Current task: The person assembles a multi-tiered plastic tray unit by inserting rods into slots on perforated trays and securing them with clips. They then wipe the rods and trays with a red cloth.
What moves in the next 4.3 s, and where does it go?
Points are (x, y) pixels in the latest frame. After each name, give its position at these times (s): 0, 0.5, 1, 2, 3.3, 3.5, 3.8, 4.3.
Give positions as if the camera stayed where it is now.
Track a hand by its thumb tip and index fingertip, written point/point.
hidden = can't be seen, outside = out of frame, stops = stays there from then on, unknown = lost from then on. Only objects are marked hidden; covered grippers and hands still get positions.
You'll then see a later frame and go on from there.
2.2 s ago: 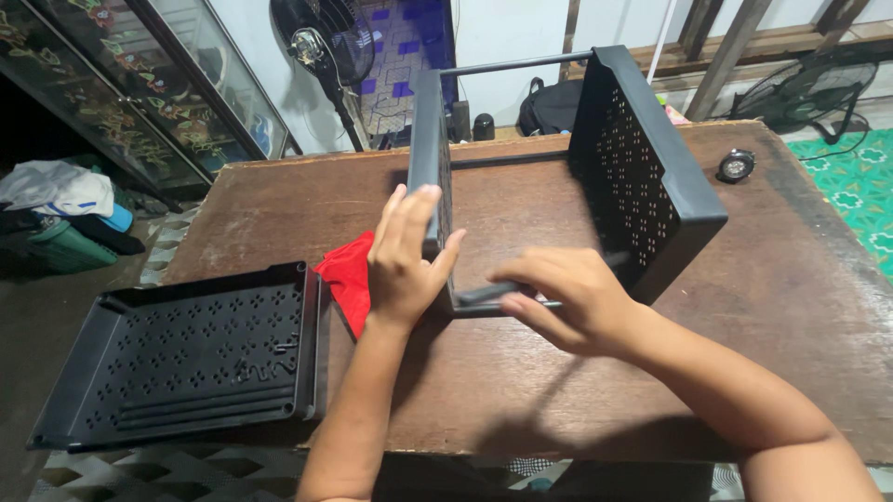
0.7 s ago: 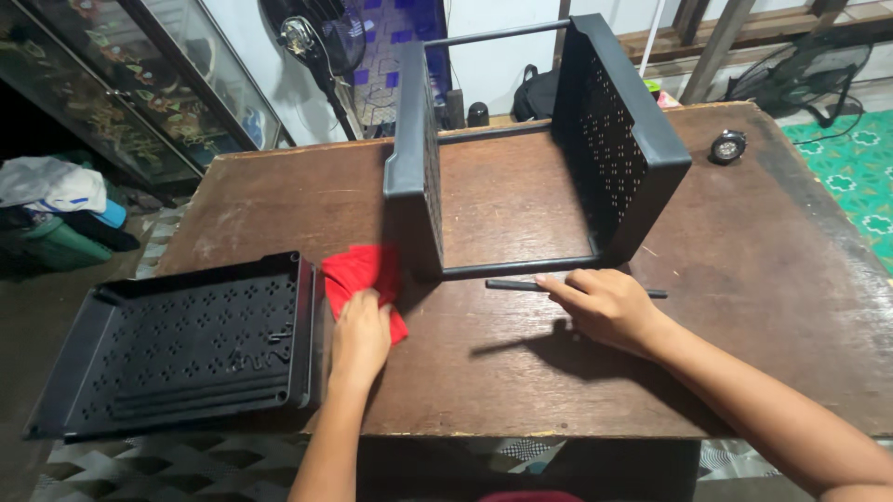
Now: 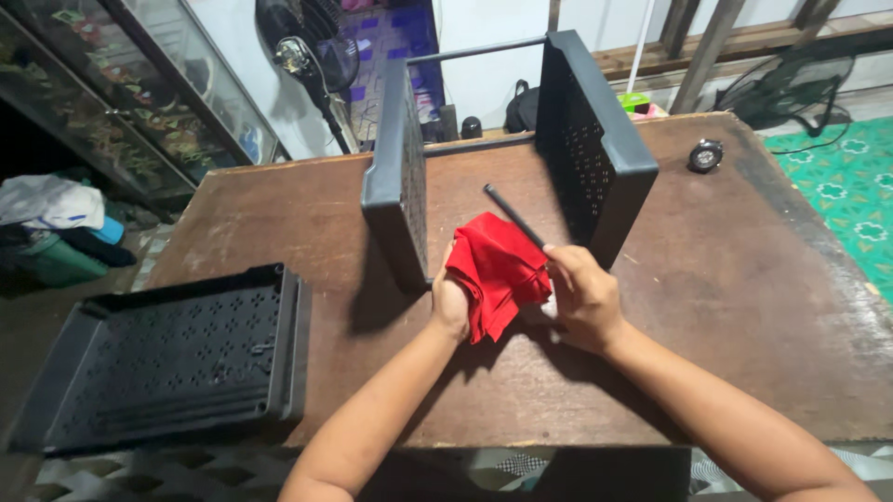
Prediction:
red cloth: (498, 272) (498, 272) (501, 272) (485, 302) (474, 306) (461, 295) stops
black rod: (533, 237) (491, 256) (485, 272) (472, 295) (476, 305) (517, 282) (510, 292) (521, 284)
left hand: (453, 246)/(486, 232) (501, 274)/(495, 258) (470, 259)/(485, 262) (509, 303)/(505, 294) (505, 313)/(501, 303) (492, 305)/(485, 288) (494, 307)/(490, 294) (492, 306)/(482, 289)
right hand: (551, 269)/(551, 248) (529, 284)/(517, 257) (536, 321)/(535, 294) (545, 296)/(532, 262) (534, 308)/(523, 293) (568, 273)/(562, 258) (551, 291)/(545, 280) (582, 269)/(583, 267)

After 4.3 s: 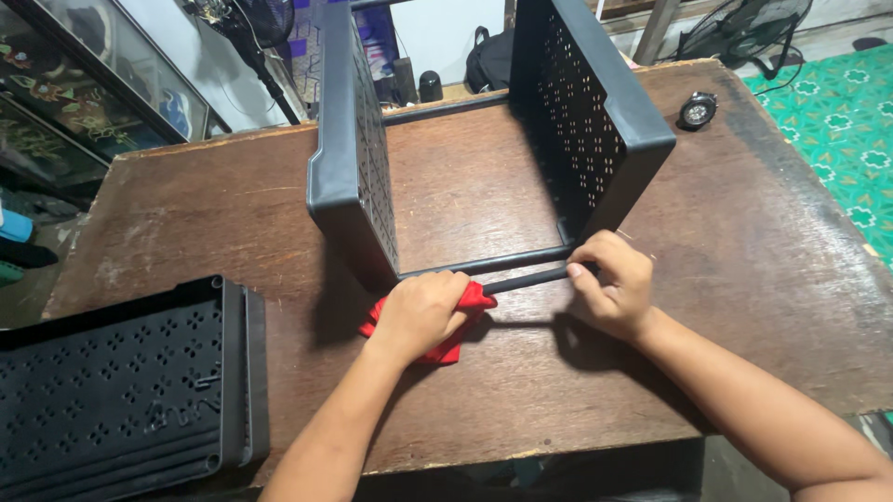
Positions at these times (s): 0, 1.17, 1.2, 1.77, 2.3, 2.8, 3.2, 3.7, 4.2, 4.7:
red cloth: (440, 321) (465, 309) (466, 307) (489, 281) (484, 292) (484, 300) (445, 324) outside outside outside
black rod: (502, 284) (552, 287) (552, 291) (445, 264) (433, 244) (510, 279) (493, 297) (376, 331) (84, 420) (90, 432)
left hand: (472, 311)/(459, 293) (424, 253)/(442, 253) (415, 253)/(437, 248) (441, 261)/(460, 261) (449, 261)/(469, 267) (486, 310)/(481, 289) (438, 332)/(426, 320) outside outside outside
right hand: (570, 263)/(571, 261) (539, 292)/(571, 293) (535, 298)/(563, 295) (504, 344)/(488, 297) (503, 347)/(519, 335) (540, 278)/(539, 261) (529, 307)/(508, 277) (415, 343)/(395, 327) (112, 430)/(95, 419) (116, 445)/(107, 436)

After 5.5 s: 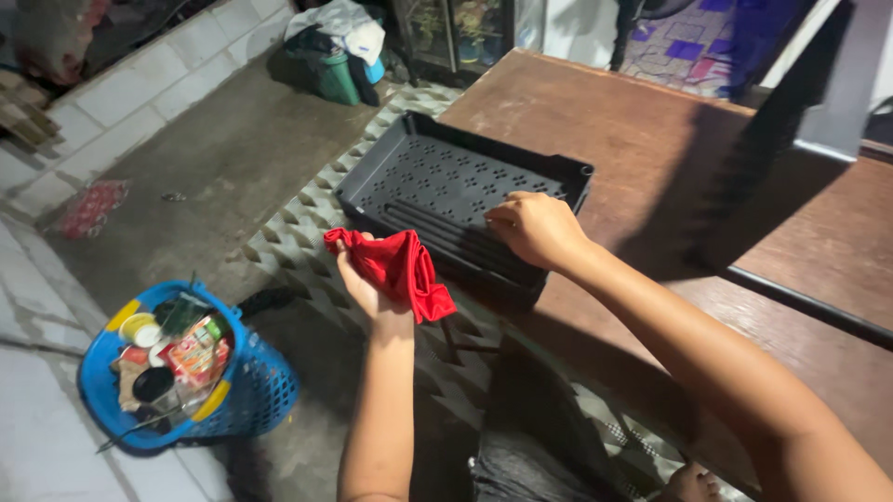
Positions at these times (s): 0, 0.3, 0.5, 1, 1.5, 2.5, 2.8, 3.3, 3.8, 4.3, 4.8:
red cloth: (398, 269) (508, 267) (653, 271) outside (783, 247) (824, 334) (792, 310) (816, 329) outside outside outside
black two-tray rack: (823, 167) (823, 167) (823, 167) (823, 167) outside outside outside outside outside stops
black rod: (812, 307) (812, 307) (812, 307) (823, 316) (834, 326) (859, 321) (842, 325) (844, 337) (818, 322) (814, 316) (807, 312)
left hand: (340, 244)/(364, 241) (442, 214)/(479, 230) (594, 206)/(633, 218) outside (831, 265)/(778, 213) (809, 327)/(851, 303) (784, 312)/(800, 290) (814, 330)/(846, 314) outside outside outside
right hand: (497, 226)/(491, 219) (654, 270)/(641, 256) (841, 308)/(837, 297) outside (891, 344)/outside (888, 337)/outside (877, 344)/outside outside outside outside outside

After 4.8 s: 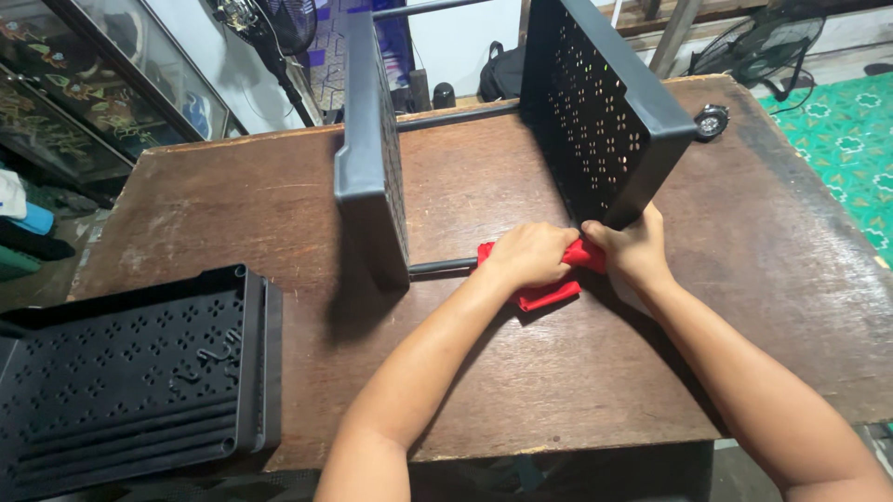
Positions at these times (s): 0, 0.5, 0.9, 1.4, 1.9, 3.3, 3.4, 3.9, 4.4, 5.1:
red cloth: (547, 279) (548, 282) (541, 275) (546, 262) (489, 226) (474, 260) (464, 256) (535, 266) (527, 273) (520, 249)
black rod: (488, 262) (491, 266) (485, 258) (480, 264) (495, 232) (510, 250) (517, 247) (520, 266) (517, 265) (552, 235)
left hand: (564, 262)/(565, 251) (569, 257)/(563, 255) (563, 253)/(569, 249) (548, 257)/(553, 227) (433, 178)/(461, 173) (420, 195)/(457, 209) (421, 192)/(451, 207) (573, 306)/(545, 231) (543, 289)/(540, 254) (526, 259)/(527, 228)
right hand: (586, 225)/(602, 209) (587, 224)/(603, 213) (586, 224)/(603, 211) (587, 223)/(626, 172) (545, 281)/(546, 244) (585, 282)/(562, 266) (598, 270)/(575, 264) (569, 295)/(567, 260) (578, 270)/(570, 256) (604, 246)/(594, 241)

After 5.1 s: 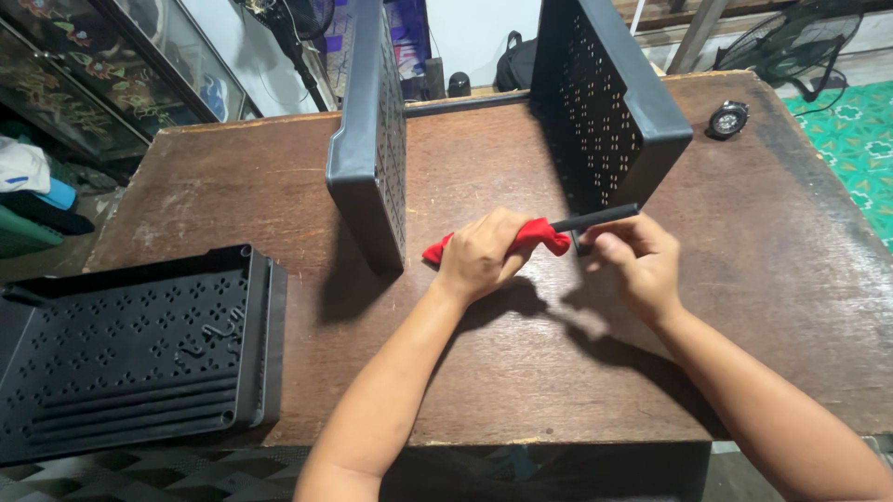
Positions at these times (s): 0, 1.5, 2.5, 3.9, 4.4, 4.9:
red cloth: (523, 238) (483, 239) (492, 239) outside outside (153, 308)
black rod: (555, 226) (525, 270) (515, 247) (95, 397) (136, 392) (138, 386)
left hand: (528, 249)/(530, 218) (435, 194)/(458, 194) (457, 191)/(474, 201) outside outside (22, 284)/(88, 273)
right hand: (607, 238)/(597, 233) (559, 307)/(549, 281) (550, 265)/(537, 274) (139, 389)/(140, 380) (173, 381)/(163, 377) (226, 361)/(206, 353)

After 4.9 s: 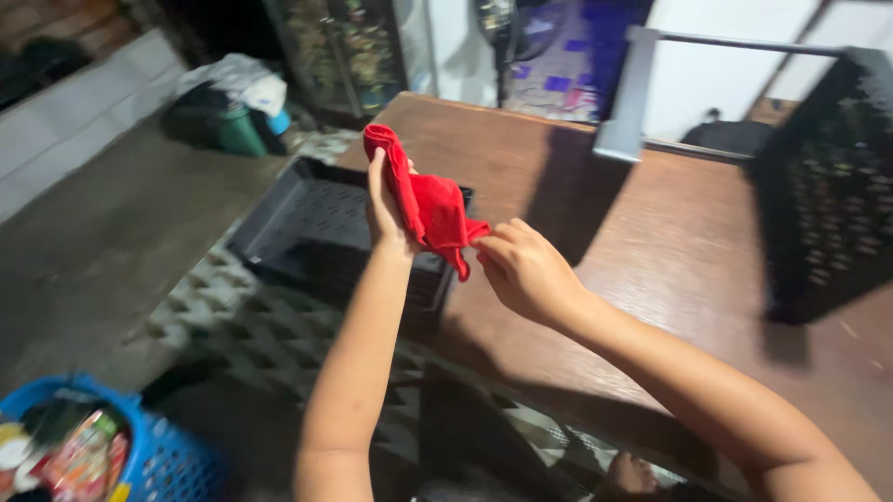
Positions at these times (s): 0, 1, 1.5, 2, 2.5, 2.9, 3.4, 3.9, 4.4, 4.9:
red cloth: (428, 206) (597, 181) (590, 228) (528, 213) (549, 161) (591, 169) (545, 174) (625, 227) (617, 231) (623, 222)
black two-tray rack: (726, 174) (777, 150) (836, 118) (787, 147) (740, 206) (737, 224) (758, 203) (785, 200) (773, 195) (776, 191)
left hand: (374, 153)/(403, 164) (635, 158)/(629, 152) (606, 193)/(605, 180) (603, 214)/(602, 193) (563, 143)/(587, 129) (603, 169)/(618, 130) (557, 155)/(559, 139) (651, 232)/(657, 186) (630, 229)/(646, 191) (631, 220)/(648, 185)
right hand: (484, 262)/(476, 249) outside (850, 250)/(857, 239) (857, 258)/(867, 249) (843, 269)/(854, 252) (864, 269)/(878, 247) outside (711, 249)/(725, 210) (659, 225)/(662, 207) (662, 215)/(667, 198)

